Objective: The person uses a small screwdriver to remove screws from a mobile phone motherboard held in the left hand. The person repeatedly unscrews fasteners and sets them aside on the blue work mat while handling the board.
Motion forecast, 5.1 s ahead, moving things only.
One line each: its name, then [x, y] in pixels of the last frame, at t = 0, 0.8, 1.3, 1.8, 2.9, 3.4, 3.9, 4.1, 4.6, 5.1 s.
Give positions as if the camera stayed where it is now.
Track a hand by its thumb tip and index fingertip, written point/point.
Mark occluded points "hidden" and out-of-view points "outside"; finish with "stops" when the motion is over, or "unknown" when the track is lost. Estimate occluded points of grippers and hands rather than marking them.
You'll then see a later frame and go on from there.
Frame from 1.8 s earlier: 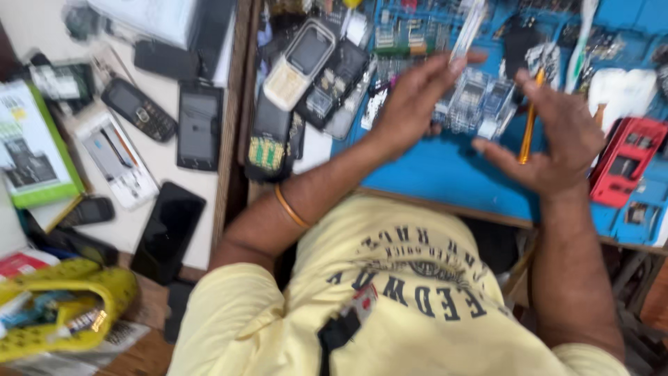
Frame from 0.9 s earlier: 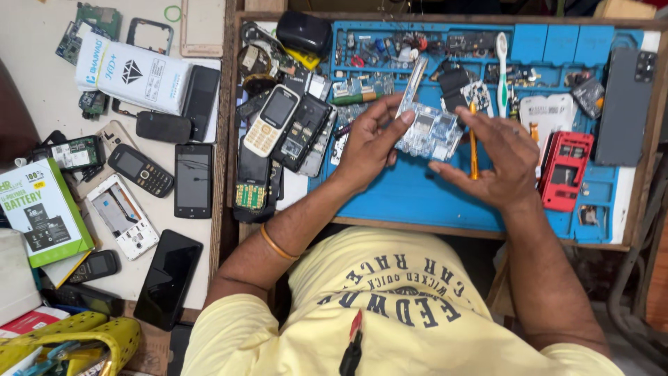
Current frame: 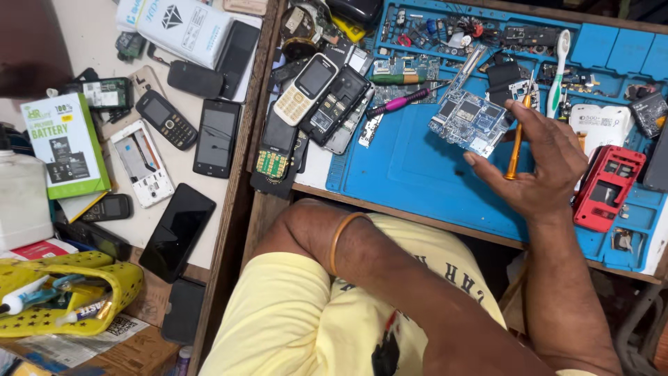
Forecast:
blue phone motherboard: [470, 120] [447, 129] [437, 133] [432, 138] [435, 138] [436, 135] [434, 133] [437, 135] [443, 137] [444, 136]
small orange screwdriver: [519, 136] [493, 137] [473, 141] [463, 141] [470, 142] [473, 143] [466, 139] [479, 126] [460, 164] [476, 163]
left hand: [490, 285]/[506, 264] [418, 116]/[422, 86] [418, 117]/[427, 103] [426, 126]/[431, 110] [427, 128]/[430, 115] [430, 137]/[433, 120] [421, 122]/[431, 115] [421, 122]/[431, 117] [428, 132]/[436, 123] [427, 132]/[437, 118]
right hand: [461, 154]/[504, 109] [449, 166]/[482, 110] [442, 166]/[465, 117] [439, 171]/[457, 126] [442, 164]/[462, 122] [440, 170]/[465, 127] [444, 170]/[467, 122] [457, 150]/[477, 118] [473, 139]/[476, 144] [470, 134]/[471, 139]

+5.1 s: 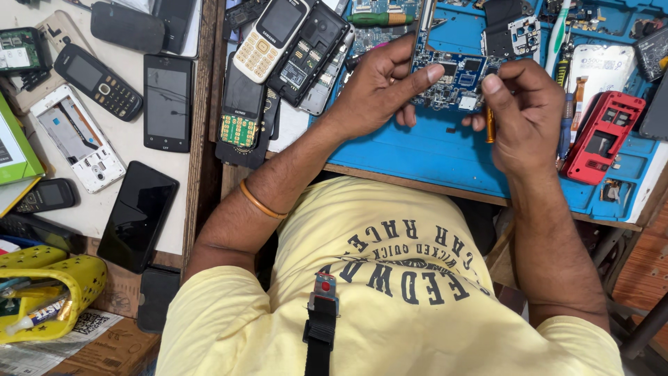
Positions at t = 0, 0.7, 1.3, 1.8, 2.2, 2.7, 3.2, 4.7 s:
blue phone motherboard: [454, 79] [452, 82] [443, 76] stops
small orange screwdriver: [490, 113] [484, 113] [500, 74] [483, 85] [482, 84] [481, 87] stops
right hand: [487, 75]/[485, 82] [493, 80]/[488, 90] [482, 87]/[500, 52] [474, 92]/[468, 78] [468, 95]/[460, 80] [466, 96]/[460, 81] [463, 99]/[462, 79] [461, 101]/[463, 81]

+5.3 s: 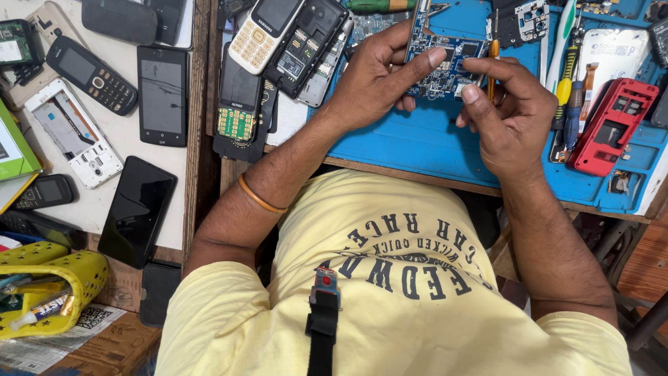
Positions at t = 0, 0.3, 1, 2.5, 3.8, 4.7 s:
left hand: [436, 59]/[445, 42] [436, 59]/[443, 42] [437, 60]/[446, 38] [436, 62]/[443, 43] [439, 64]/[446, 43] [438, 68]/[440, 58]

